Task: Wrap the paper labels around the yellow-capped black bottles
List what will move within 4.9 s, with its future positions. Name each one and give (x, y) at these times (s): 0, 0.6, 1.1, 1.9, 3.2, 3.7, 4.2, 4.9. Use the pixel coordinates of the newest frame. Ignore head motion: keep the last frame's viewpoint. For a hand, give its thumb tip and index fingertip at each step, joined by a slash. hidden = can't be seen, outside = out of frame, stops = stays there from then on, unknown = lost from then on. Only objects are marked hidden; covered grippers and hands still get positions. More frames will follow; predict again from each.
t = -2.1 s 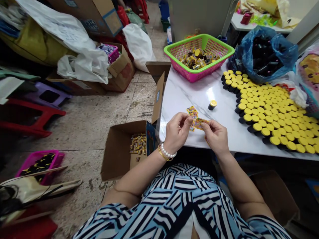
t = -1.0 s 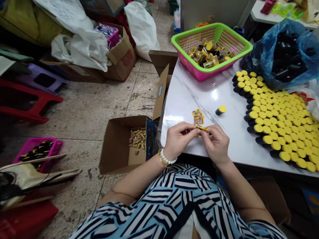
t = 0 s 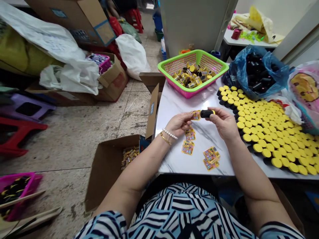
yellow-capped black bottle: (207, 114) (207, 116) (205, 118) (196, 119) (199, 124) (194, 113) hidden hidden
yellow printed paper label: (196, 115) (199, 117) (198, 118) (194, 119) (197, 124) (192, 114) hidden hidden
left hand: (195, 114)/(196, 113) (196, 114)/(196, 115) (200, 117)/(199, 114) (203, 122)/(201, 118) (199, 115)/(197, 124) (186, 106)/(190, 120) (186, 120)/(183, 122) (187, 155)/(190, 150)
right hand: (210, 114)/(209, 108) (206, 119)/(209, 113) (205, 123)/(206, 112) (200, 124)/(201, 118) (201, 126)/(202, 121) (191, 118)/(194, 113) (227, 97)/(228, 97) (240, 128)/(237, 124)

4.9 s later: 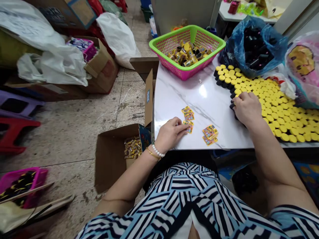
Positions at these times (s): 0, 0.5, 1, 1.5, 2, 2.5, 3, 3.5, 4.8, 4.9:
yellow-capped black bottle: (233, 104) (220, 109) (221, 109) (221, 109) (221, 109) (221, 109) (221, 109) (221, 109) (198, 93) (197, 95)
yellow printed paper label: (188, 127) (188, 126) (194, 125) (191, 126) (187, 126) (188, 125) (187, 126) (182, 125) (189, 97) (191, 98)
left hand: (186, 131)/(189, 127) (185, 128)/(187, 125) (193, 132)/(190, 119) (184, 128)/(185, 128) (183, 130)/(183, 130) (178, 129)/(179, 129) (179, 131)/(180, 129) (182, 129)/(180, 127) (187, 92)/(187, 94) (188, 93)/(188, 95)
right hand: (236, 105)/(234, 101) (221, 110)/(220, 104) (198, 126)/(196, 129) (196, 123)/(194, 130) (190, 128)/(188, 130) (195, 123)/(193, 127) (188, 131)/(185, 132) (185, 129)/(184, 130) (200, 96)/(202, 89) (198, 98)/(201, 90)

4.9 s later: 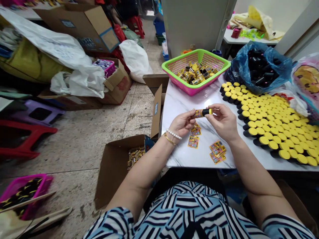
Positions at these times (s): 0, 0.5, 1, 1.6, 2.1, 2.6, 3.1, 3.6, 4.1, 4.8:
yellow-capped black bottle: (205, 112) (206, 112) (207, 97) (207, 102) (207, 109) (210, 108) (206, 109) (210, 107) (207, 107) hidden
yellow printed paper label: (198, 114) (202, 112) (204, 95) (204, 100) (205, 108) (208, 107) (205, 109) (208, 104) (205, 107) hidden
left hand: (196, 110)/(196, 112) (201, 111)/(201, 109) (213, 94)/(207, 92) (212, 100)/(208, 100) (210, 97)/(212, 105) (209, 95)/(207, 108) (207, 95)/(207, 108) (209, 98)/(208, 109) (208, 97)/(207, 108) (190, 96)/(191, 100)
right hand: (207, 116)/(209, 108) (207, 117)/(209, 108) (215, 104)/(213, 96) (211, 102)/(209, 101) (212, 107)/(213, 106) (214, 106)/(215, 103) (208, 110)/(209, 104) (213, 111)/(213, 105) (203, 112)/(207, 99) (214, 67)/(218, 60)

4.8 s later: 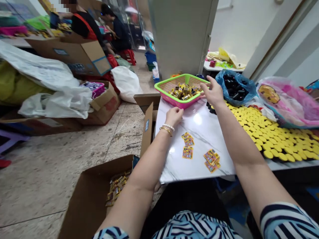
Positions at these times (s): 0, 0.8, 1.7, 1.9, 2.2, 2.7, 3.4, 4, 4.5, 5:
yellow-capped black bottle: hidden hidden hidden (212, 109) (208, 111) (205, 119) hidden hidden hidden hidden
yellow printed paper label: hidden hidden hidden hidden hidden (191, 137) (190, 119) (189, 120) (192, 119) (188, 120)
left hand: (183, 108)/(184, 113) (186, 90)/(185, 89) (195, 90)/(189, 95) (193, 85)/(189, 91) (194, 117)/(192, 117) (193, 141)/(191, 142) (191, 120)/(189, 121) (193, 122)/(190, 117) (183, 113)/(185, 121) (187, 117)/(186, 122)
right hand: (201, 85)/(203, 80) (210, 109)/(209, 108) (213, 111)/(214, 107) (214, 110)/(214, 105) (208, 112)/(208, 107) (205, 114)/(205, 109) (196, 116)/(194, 120) (192, 118)/(191, 122) (194, 113)/(193, 119) (192, 116)/(192, 120)

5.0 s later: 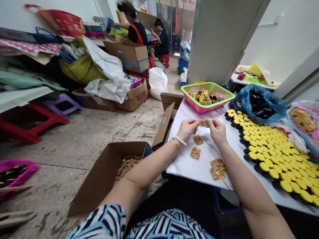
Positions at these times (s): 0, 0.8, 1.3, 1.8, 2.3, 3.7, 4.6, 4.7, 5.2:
yellow-capped black bottle: hidden (223, 126) (216, 121) (209, 122) (208, 123) (206, 124) (203, 125) (203, 124) (200, 127)
right hand: (208, 120)/(207, 124) (205, 124)/(205, 125) (217, 122)/(217, 119) (211, 123)/(210, 120) (207, 124)/(209, 121) (204, 128)/(205, 119) (203, 129)/(205, 123) (203, 128)/(205, 124) (202, 132)/(203, 122)

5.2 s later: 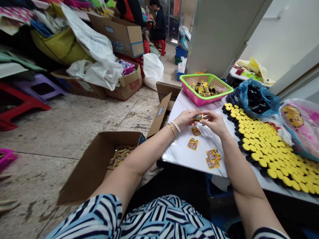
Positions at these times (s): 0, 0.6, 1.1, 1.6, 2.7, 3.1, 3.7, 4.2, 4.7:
yellow-capped black bottle: (200, 118) (204, 96) hidden hidden hidden hidden hidden hidden hidden
yellow printed paper label: (198, 118) (203, 96) hidden hidden hidden hidden hidden hidden hidden
yellow-capped black bottle: hidden hidden hidden (242, 147) hidden hidden (228, 134) (228, 134) hidden
yellow printed paper label: (196, 131) (196, 131) (196, 131) (200, 132) (206, 121) (209, 119) (208, 121) (209, 122) (205, 115)
left hand: (201, 109)/(201, 116) (196, 107)/(196, 115) (199, 129)/(200, 130) (199, 132)/(199, 132) (205, 119)/(204, 113) (206, 117)/(202, 117) (209, 120)/(203, 119) (208, 120)/(204, 120) (206, 116)/(203, 118)
right hand: (202, 122)/(202, 113) (204, 92)/(209, 95) (241, 132)/(244, 132) (242, 148)/(243, 143) (205, 119)/(204, 120) (208, 118)/(208, 119) (205, 120)/(207, 122) (211, 120)/(210, 121) (216, 124)/(217, 121)

